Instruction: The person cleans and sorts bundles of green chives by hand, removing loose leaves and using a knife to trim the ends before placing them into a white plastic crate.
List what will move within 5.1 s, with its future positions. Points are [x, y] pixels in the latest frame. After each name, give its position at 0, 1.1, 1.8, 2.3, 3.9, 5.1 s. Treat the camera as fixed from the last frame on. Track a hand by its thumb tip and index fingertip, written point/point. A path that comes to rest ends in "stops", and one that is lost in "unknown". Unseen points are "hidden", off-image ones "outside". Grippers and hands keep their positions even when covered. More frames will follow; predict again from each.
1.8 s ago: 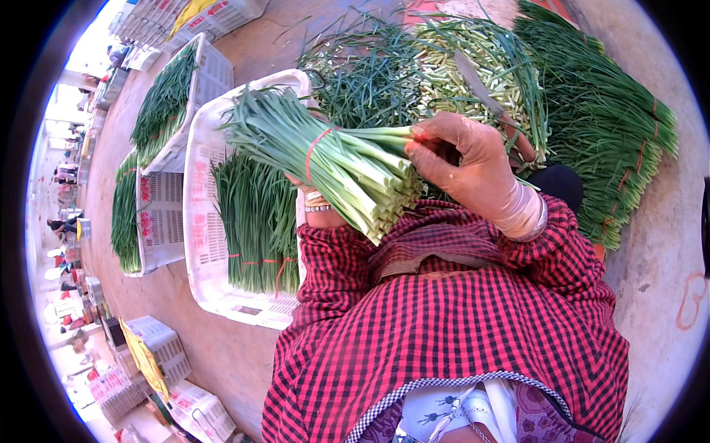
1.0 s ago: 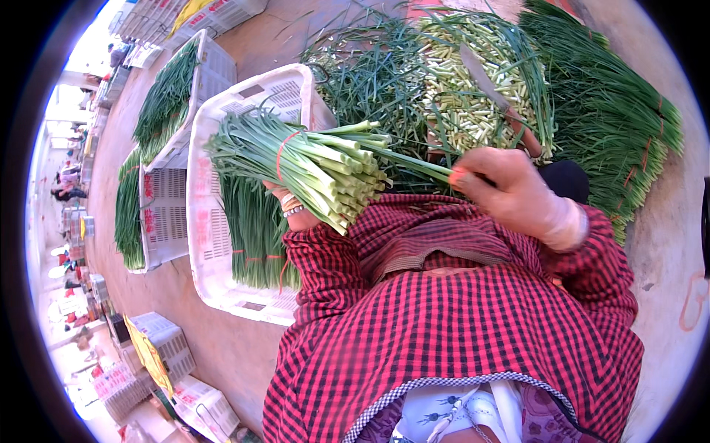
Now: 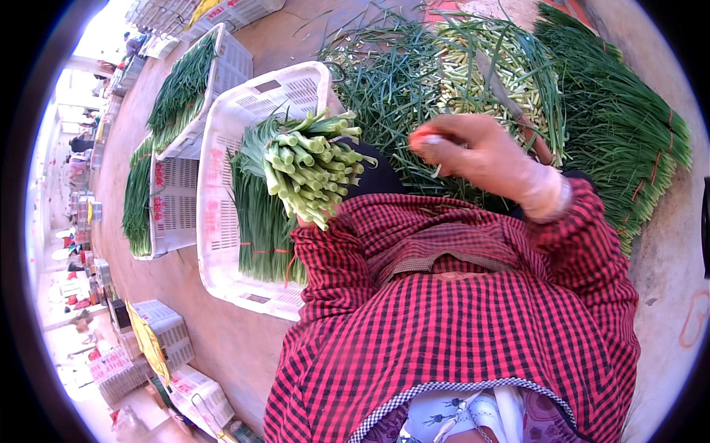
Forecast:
banded bundle of green chives: [302, 166] [318, 147] [321, 153] [323, 150] [327, 139] [421, 85]
left hand: [269, 167]/[290, 133] [282, 157]/[304, 126] [297, 155]/[319, 125] [301, 163]/[322, 134] [289, 139]/[324, 108] [359, 99]/[375, 83]
right hand: [420, 146]/[417, 144] [474, 128]/[459, 124] [383, 140]/[380, 122] [382, 148]/[385, 137] [664, 110]/[664, 101] [494, 70]/[488, 56]

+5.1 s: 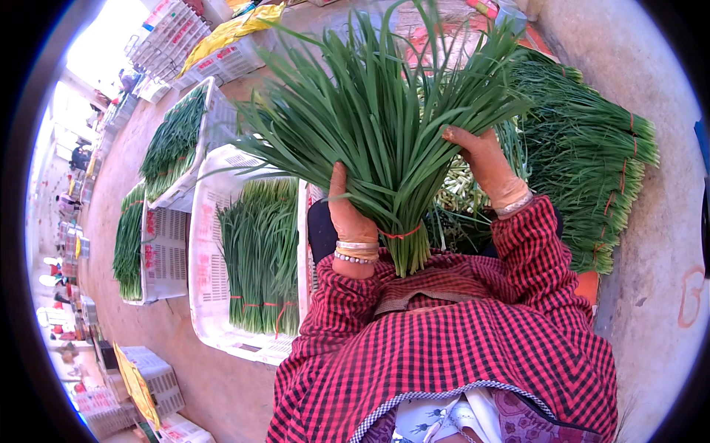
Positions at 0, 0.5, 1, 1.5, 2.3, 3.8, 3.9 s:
banded bundle of green chives: [388, 150] [375, 133] [379, 122] [378, 113] [432, 122] [416, 133] [416, 134]
left hand: [336, 165]/[350, 149] [357, 159]/[359, 148] [366, 159]/[373, 142] [383, 127]/[391, 121] [407, 139]/[407, 134] [371, 151]/[386, 144] [371, 151]/[385, 145]
right hand: [449, 130]/[445, 116] [400, 177]/[409, 162] [370, 125]/[371, 129] [415, 194]/[436, 150] [450, 103]/[449, 90] [534, 82]/[539, 76] [539, 75]/[544, 70]

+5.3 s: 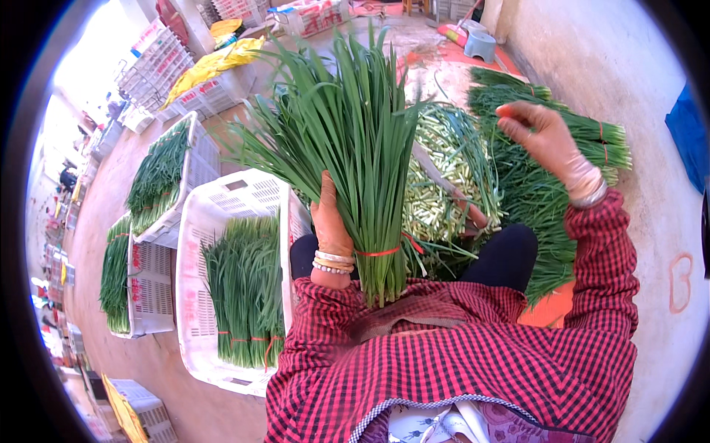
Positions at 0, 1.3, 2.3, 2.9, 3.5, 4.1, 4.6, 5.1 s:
banded bundle of green chives: [357, 166] [375, 181] [312, 198] [248, 237] [263, 234] [224, 190] [314, 262] [326, 266]
left hand: [322, 178]/[335, 168] [333, 154]/[356, 152] [288, 204]/[339, 187] [214, 239]/[242, 199] [236, 227]/[260, 204] [269, 235]/[239, 215] [271, 290]/[252, 268] [287, 295]/[265, 277]
right hand: [504, 122]/[502, 109] [404, 210]/[382, 202] [375, 257]/[384, 267] [487, 246]/[493, 237] [365, 221]/[359, 217] [343, 220]/[334, 195] [383, 180]/[375, 177] [368, 205]/[376, 216]

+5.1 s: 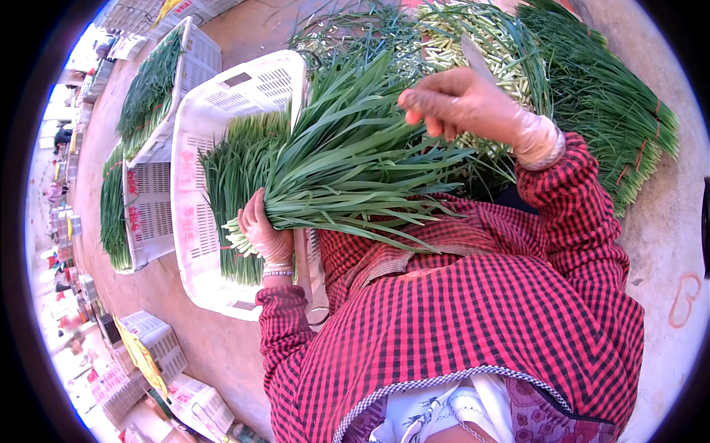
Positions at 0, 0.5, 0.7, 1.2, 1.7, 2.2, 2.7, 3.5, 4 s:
banded bundle of green chives: [338, 172] [323, 164] [322, 162] [293, 168] [301, 171] [314, 172] [319, 177] [279, 232] [230, 197]
left hand: [290, 207]/[262, 188] [296, 234]/[263, 195] [293, 197]/[257, 168] [260, 181]/[262, 176] [264, 193]/[258, 183] [265, 194]/[258, 184] [272, 193]/[262, 184] [282, 245]/[284, 238] [237, 203]/[249, 181]
right hand: [405, 103]/[413, 118] [354, 192]/[327, 173] [362, 200]/[331, 186] [408, 202]/[395, 175] [382, 128]/[389, 117] [389, 119]/[400, 136] [395, 150]/[398, 144] [360, 219]/[318, 174] [342, 174]/[332, 144]

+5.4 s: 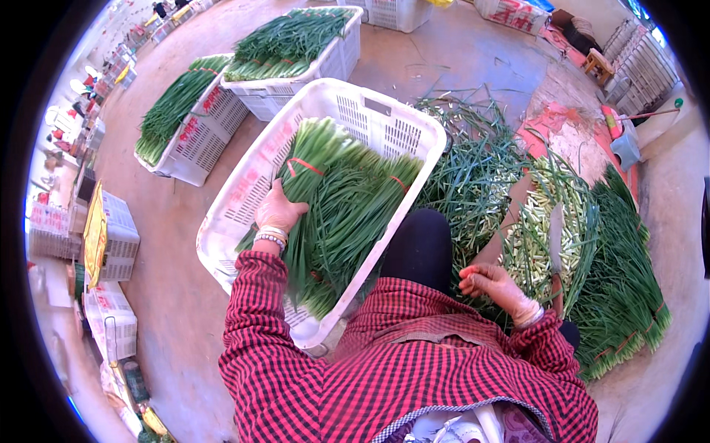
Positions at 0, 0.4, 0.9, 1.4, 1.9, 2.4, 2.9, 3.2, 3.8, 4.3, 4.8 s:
banded bundle of green chives: [305, 199] [347, 190] [364, 199] [335, 163] [347, 179] [367, 203] stops
banded bundle of green chives: hidden hidden hidden hidden [537, 366] [530, 355] [573, 364] [620, 297] [580, 227] [479, 236] [491, 244]
knife with a reddish-brown handle: [556, 260] [556, 260] [556, 260] [556, 260] [556, 260] [556, 260] [556, 260] [556, 260] [550, 229] [580, 238] [590, 262]
left hand: [303, 207]/[278, 176] [353, 192]/[339, 179] [367, 204]/[353, 189] [351, 197]/[333, 177] [410, 191]/[399, 174] [461, 237]/[461, 211] [516, 228]/[509, 210] [607, 241]/[598, 210] [599, 257]/[615, 176] [532, 261]/[539, 220] [523, 239]/[512, 203]
right hand: [471, 276]/[463, 276] [460, 296]/[455, 298] [453, 284]/[451, 292] [579, 321]/[575, 320] [522, 374]/[514, 381] [549, 346]/[547, 352] [572, 357]/[573, 357] [598, 342]/[611, 332] [538, 277]/[550, 269] [563, 275]/[560, 277] [571, 296]/[573, 291]

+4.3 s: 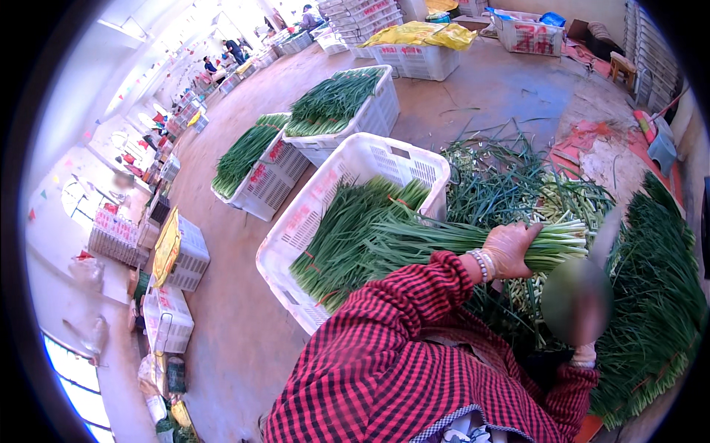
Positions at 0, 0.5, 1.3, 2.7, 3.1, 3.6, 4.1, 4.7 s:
banded bundle of green chives: [472, 244] [493, 256] [487, 240] [497, 236] [503, 239] [558, 250] [510, 253] [446, 208]
knife with a reddish-brown handle: [601, 249] [609, 272] [564, 271] [560, 256] [548, 238] [564, 266] stops
left hand: [534, 271]/[539, 227] [529, 251]/[521, 218] [537, 276]/[541, 228] [535, 266]/[536, 235] [531, 262]/[530, 230] [541, 286]/[580, 256] [495, 211]/[520, 223] [430, 181]/[457, 182]
right hand: [584, 294]/[583, 297] [588, 313]/[592, 309] [556, 309]/[563, 313] [552, 283]/[556, 289] [544, 267]/[546, 268] [578, 249]/[547, 246] [520, 275]/[515, 262] [506, 304]/[509, 292]

